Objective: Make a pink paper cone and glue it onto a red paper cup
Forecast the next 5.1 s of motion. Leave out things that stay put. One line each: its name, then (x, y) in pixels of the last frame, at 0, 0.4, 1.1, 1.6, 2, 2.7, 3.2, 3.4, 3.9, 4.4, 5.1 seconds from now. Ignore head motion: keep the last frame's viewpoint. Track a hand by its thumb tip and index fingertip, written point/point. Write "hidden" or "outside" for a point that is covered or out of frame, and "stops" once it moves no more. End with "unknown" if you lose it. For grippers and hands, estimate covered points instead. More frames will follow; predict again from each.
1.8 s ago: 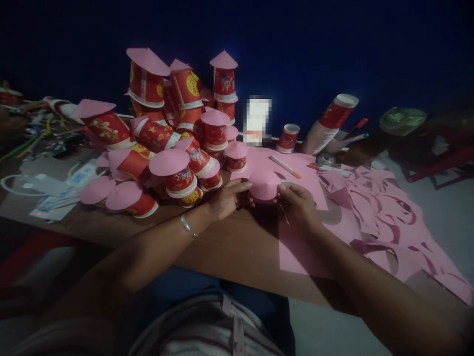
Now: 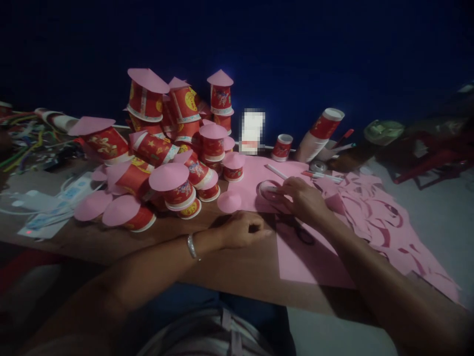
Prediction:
small white glue tube: hidden hidden (266, 185) (267, 201) (263, 199) (262, 201) (260, 191) (261, 189) (267, 190) (276, 181) (272, 184)
clear tape roll: (270, 192) (270, 192) (270, 192) (270, 192) (270, 192) (270, 192) (271, 190) (297, 179) (310, 184) hidden hidden
left hand: (270, 232)/(252, 236) (269, 234)/(252, 237) (269, 231)/(253, 237) (258, 201)/(256, 206) (257, 196)/(252, 198) (258, 199)/(252, 200) (251, 198)/(248, 193) (252, 198)/(248, 193) (262, 191)/(262, 189) (266, 187)/(272, 181) (234, 223)/(237, 217)
right hand: (277, 195)/(275, 192) (279, 189)/(281, 190) (263, 188)/(266, 188) (260, 208)/(257, 200) (267, 204)/(264, 200) (272, 199)/(266, 197) (275, 199)/(276, 203) (293, 185)/(294, 188) (301, 186)/(301, 188) (294, 186)/(295, 186) (291, 185)/(291, 185)

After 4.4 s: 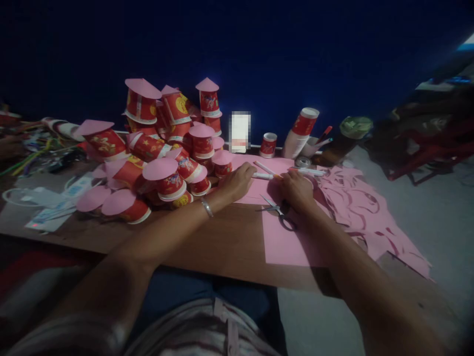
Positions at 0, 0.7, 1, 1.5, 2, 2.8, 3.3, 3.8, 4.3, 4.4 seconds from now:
small red paper cup: (268, 145) (268, 145) (268, 145) (268, 145) (268, 145) (268, 145) (263, 146) (249, 196) (251, 210) (250, 211)
left hand: (252, 180)/(258, 175) (222, 213)/(225, 208) (224, 216)/(225, 213) (251, 218)/(261, 216) (251, 225)/(257, 226) (259, 232)/(254, 230) (257, 229)/(251, 229) (253, 209)/(240, 178) (255, 222)/(254, 197) (253, 221)/(253, 198)
right hand: (280, 180)/(282, 181) (277, 179)/(278, 179) (278, 179)/(279, 180) (279, 178)/(281, 181) (278, 179)/(278, 181) (278, 174)/(277, 172) (263, 139)/(267, 138) (256, 192)/(257, 179) (277, 175)/(275, 171) (275, 174)/(275, 174)

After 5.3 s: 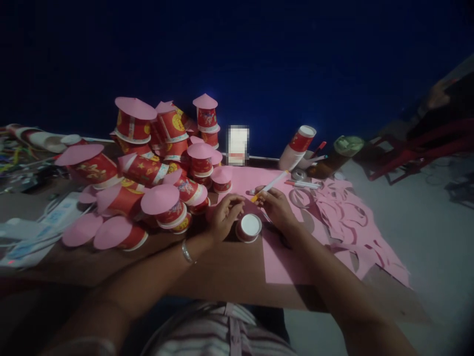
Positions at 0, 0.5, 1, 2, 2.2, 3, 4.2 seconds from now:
small red paper cup: (249, 228) (249, 228) (249, 228) (246, 214) (240, 208) (243, 208) (238, 205)
white marker with orange end: (272, 184) (274, 193) (268, 200) (281, 199) (270, 217) (266, 247) (258, 202)
orange marker cap: (256, 198) (244, 202) (249, 201) hidden hidden hidden hidden
left hand: (241, 205)/(243, 201) (247, 205)/(246, 204) (250, 201)/(250, 203) (244, 204)/(247, 203) (238, 200)/(243, 200) (242, 209)/(245, 201) (236, 206)/(238, 195)
right hand: (260, 192)/(257, 190) (263, 190)/(257, 195) (260, 201)/(258, 190) (270, 188)/(265, 185) (249, 222)/(252, 206) (259, 260)/(243, 232) (255, 202)/(250, 198)

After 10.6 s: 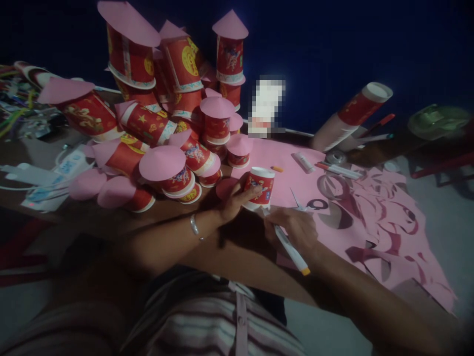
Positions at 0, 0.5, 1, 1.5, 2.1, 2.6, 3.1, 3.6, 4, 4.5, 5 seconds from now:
white marker with orange end: (287, 244) (289, 249) (288, 245) (286, 248) (291, 249) (285, 250) (284, 254) (288, 250) stops

